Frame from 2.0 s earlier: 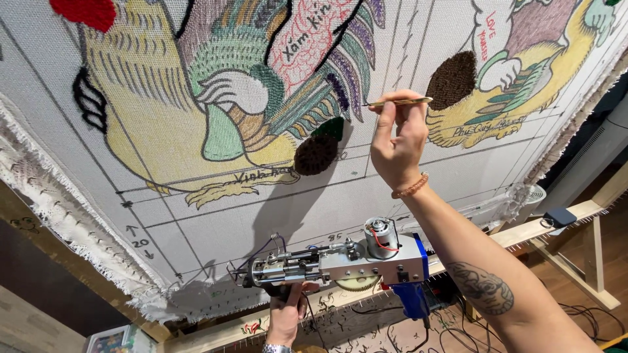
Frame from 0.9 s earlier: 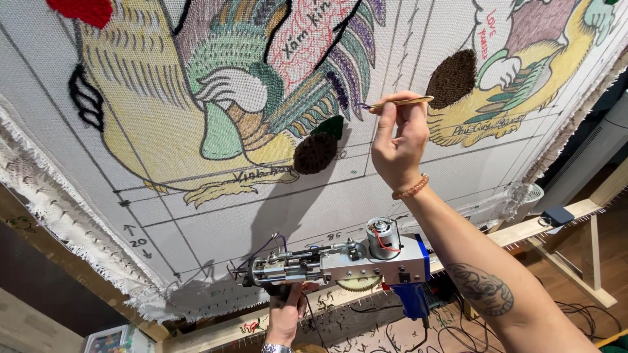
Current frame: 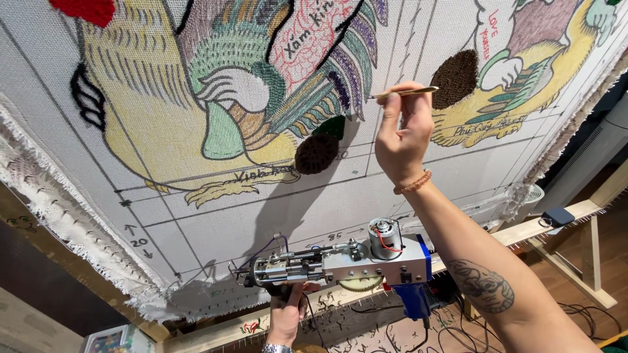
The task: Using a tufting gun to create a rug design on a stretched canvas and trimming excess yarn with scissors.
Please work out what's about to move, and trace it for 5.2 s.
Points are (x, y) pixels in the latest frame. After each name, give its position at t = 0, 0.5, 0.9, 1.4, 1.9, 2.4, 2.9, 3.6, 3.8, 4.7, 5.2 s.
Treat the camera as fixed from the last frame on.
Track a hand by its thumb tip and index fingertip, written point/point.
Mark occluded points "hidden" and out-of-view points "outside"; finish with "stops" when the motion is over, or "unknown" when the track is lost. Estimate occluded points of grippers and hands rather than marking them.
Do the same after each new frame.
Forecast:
gold tweezers: (406, 92) (379, 98) (378, 101) (381, 102) (375, 110) (367, 107) (369, 109) (364, 103) (369, 104) (394, 107) hidden
right hand: (393, 96)/(387, 95) (362, 104)/(363, 96) (364, 106)/(364, 98) (367, 105)/(367, 96) (359, 109)/(358, 103) (351, 107)/(351, 102) (353, 109)/(353, 102) (350, 103)/(350, 99) (354, 102)/(352, 99) (379, 106)/(380, 105) (408, 236)/(403, 225)

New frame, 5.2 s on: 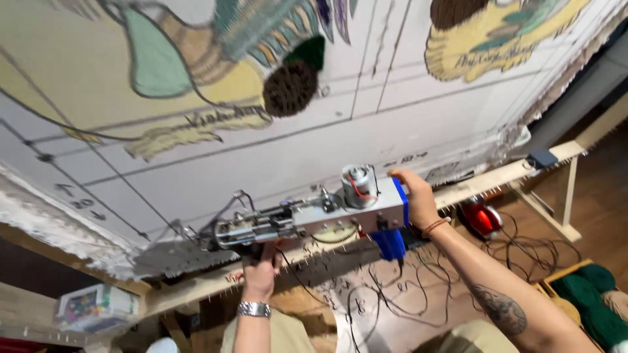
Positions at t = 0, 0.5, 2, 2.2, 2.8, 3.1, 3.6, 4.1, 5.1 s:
silver and blue tufting gun: (314, 216) (316, 210) (368, 259) (386, 272) (396, 337) outside outside outside (396, 293)
left hand: (272, 239)/(282, 247) (271, 229)/(278, 245) (315, 272)/(323, 278) (335, 292)/(340, 294) (326, 344)/(325, 340) outside outside outside (363, 204)/(366, 206)
right hand: (395, 186)/(390, 175) (380, 211)/(386, 217) (440, 290)/(438, 293) (458, 304)/(456, 312) outside/(446, 348) outside outside outside/(444, 352) (417, 212)/(415, 209)

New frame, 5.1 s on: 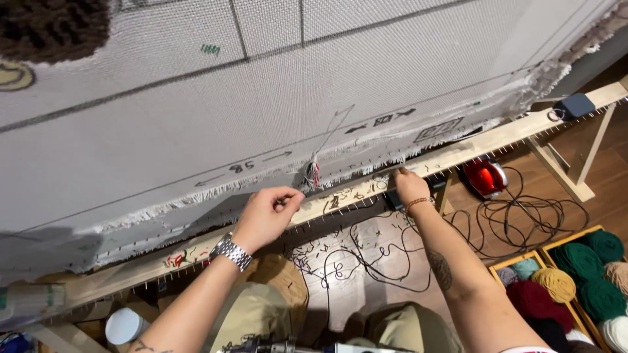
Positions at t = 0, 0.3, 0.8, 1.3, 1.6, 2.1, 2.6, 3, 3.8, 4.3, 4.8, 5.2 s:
small steel scissors: (394, 175) (399, 172) (379, 205) hidden hidden hidden hidden hidden hidden hidden hidden hidden
left hand: (299, 203)/(306, 204) (296, 194)/(304, 195) (240, 190)/(250, 188) unknown
right hand: (401, 184)/(398, 178) (402, 180)/(400, 174) (384, 220)/(376, 212) unknown

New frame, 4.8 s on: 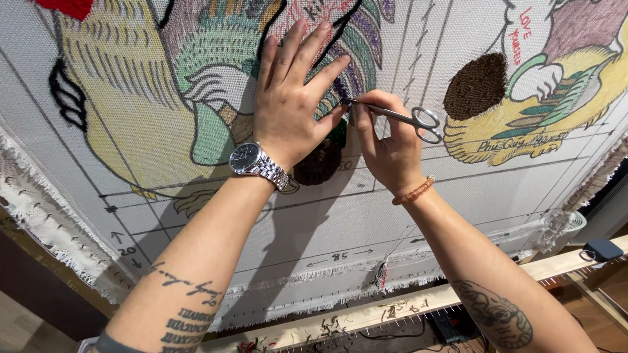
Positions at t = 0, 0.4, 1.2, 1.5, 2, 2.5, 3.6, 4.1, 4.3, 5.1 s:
small steel scissors: (398, 117) (395, 115) (410, 115) (394, 113) (413, 114) (417, 119) (465, 123) (422, 292) (428, 308) (447, 283)
left hand: (345, 104)/(348, 57) (344, 103)/(348, 57) (345, 104)/(349, 56) (343, 102)/(348, 56) (344, 95)/(348, 57) (348, 91)/(350, 58) (344, 103)/(330, 64) (369, 260)/(363, 259) (383, 284)/(375, 283) (384, 291)/(378, 292)
right hand: (362, 107)/(359, 100) (358, 106)/(357, 97) (370, 106)/(365, 98) (359, 104)/(358, 99) (375, 107)/(370, 99) (375, 110)/(371, 101) (428, 115)/(402, 125) (424, 298)/(431, 291) (437, 320)/(438, 313) (451, 296)/(452, 291)

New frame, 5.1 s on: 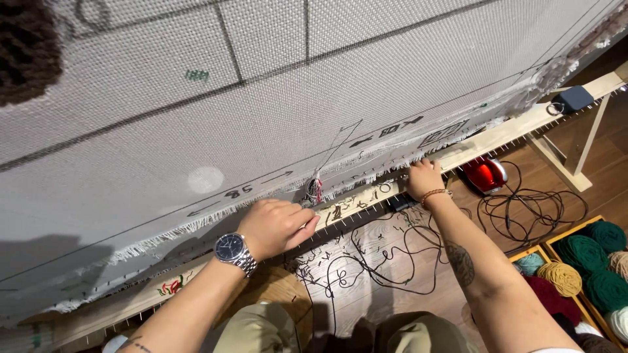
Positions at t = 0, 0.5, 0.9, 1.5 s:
left hand: (314, 224)/(307, 223) (305, 237)/(297, 235) (300, 239)/(295, 238) (302, 238)/(293, 246)
right hand: (407, 183)/(409, 176) (378, 197)/(379, 193) (376, 202)/(371, 196) (366, 205)/(364, 198)

